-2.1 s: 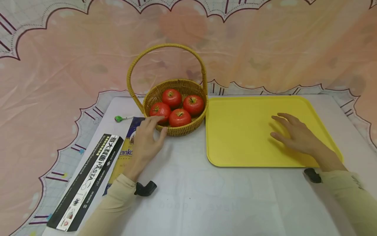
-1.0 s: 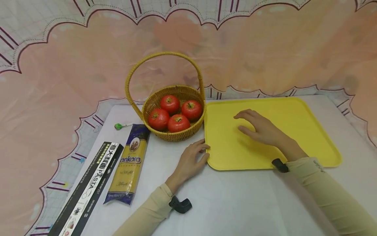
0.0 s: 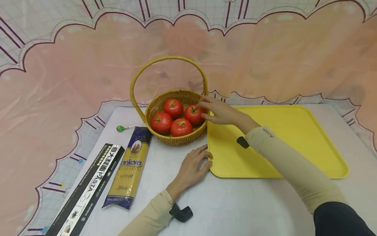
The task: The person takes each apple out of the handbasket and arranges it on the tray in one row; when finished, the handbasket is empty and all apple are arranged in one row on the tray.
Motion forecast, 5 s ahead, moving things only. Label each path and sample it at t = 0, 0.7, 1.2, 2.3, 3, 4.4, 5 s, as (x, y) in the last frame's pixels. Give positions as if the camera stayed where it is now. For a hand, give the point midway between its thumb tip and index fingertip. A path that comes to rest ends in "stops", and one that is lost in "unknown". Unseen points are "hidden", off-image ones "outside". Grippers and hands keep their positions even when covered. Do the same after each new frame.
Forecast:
red apple: (195, 115) (192, 116) (192, 114) (195, 112) (211, 111) (234, 121) (235, 122)
right hand: (195, 113) (186, 118) (184, 119) (186, 112) (202, 110) (224, 121) (224, 122)

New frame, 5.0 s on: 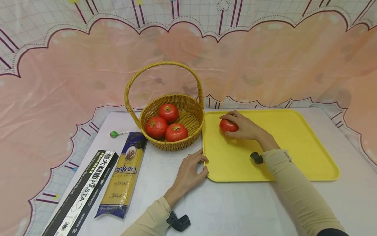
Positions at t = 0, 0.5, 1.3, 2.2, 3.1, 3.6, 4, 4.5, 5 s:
right hand: (219, 126) (219, 127) (218, 127) (204, 123) (182, 128) (171, 132) (167, 136) stops

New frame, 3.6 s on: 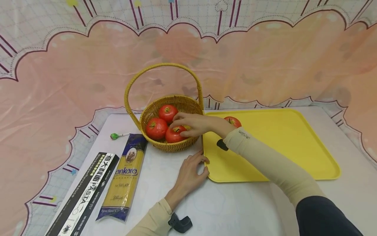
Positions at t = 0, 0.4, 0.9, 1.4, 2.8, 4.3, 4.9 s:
red apple: (176, 134) (175, 135) (174, 134) (174, 135) (188, 122) (217, 113) (231, 111)
right hand: (172, 133) (167, 137) (166, 138) (166, 137) (179, 123) (207, 115) (220, 113)

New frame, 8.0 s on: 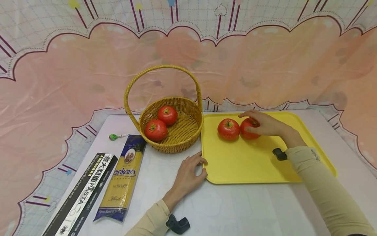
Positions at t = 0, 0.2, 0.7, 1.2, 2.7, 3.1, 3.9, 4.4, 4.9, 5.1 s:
red apple: (168, 116) (168, 116) (168, 116) (168, 116) (168, 116) (168, 116) (168, 118) (171, 120) (173, 123) (174, 124)
right hand: (238, 124) (236, 121) (224, 118) (209, 118) (173, 120) (165, 119) (162, 121) (164, 123) (166, 125) (166, 126)

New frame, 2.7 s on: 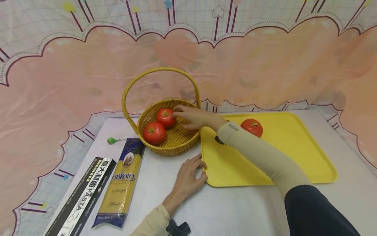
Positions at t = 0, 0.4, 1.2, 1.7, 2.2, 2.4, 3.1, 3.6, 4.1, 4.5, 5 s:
red apple: (166, 118) (166, 118) (167, 120) (169, 123) (172, 126) (173, 126) (174, 127) (177, 122) (182, 119) (188, 117) (195, 115)
right hand: (171, 122) (164, 121) (160, 124) (163, 126) (165, 128) (165, 128) (167, 129) (170, 124) (174, 122) (180, 120) (186, 118)

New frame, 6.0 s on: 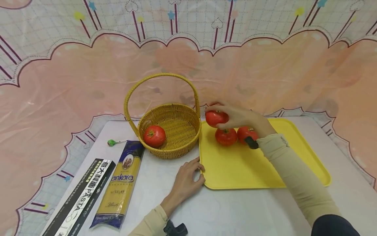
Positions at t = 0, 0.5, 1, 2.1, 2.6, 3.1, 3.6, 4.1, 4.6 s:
red apple: (217, 117) (229, 118) (239, 118) (259, 121) (265, 122) (267, 124) (269, 130) (268, 133) (269, 134)
right hand: (207, 120) (218, 120) (229, 120) (249, 122) (254, 124) (258, 125) (259, 131) stops

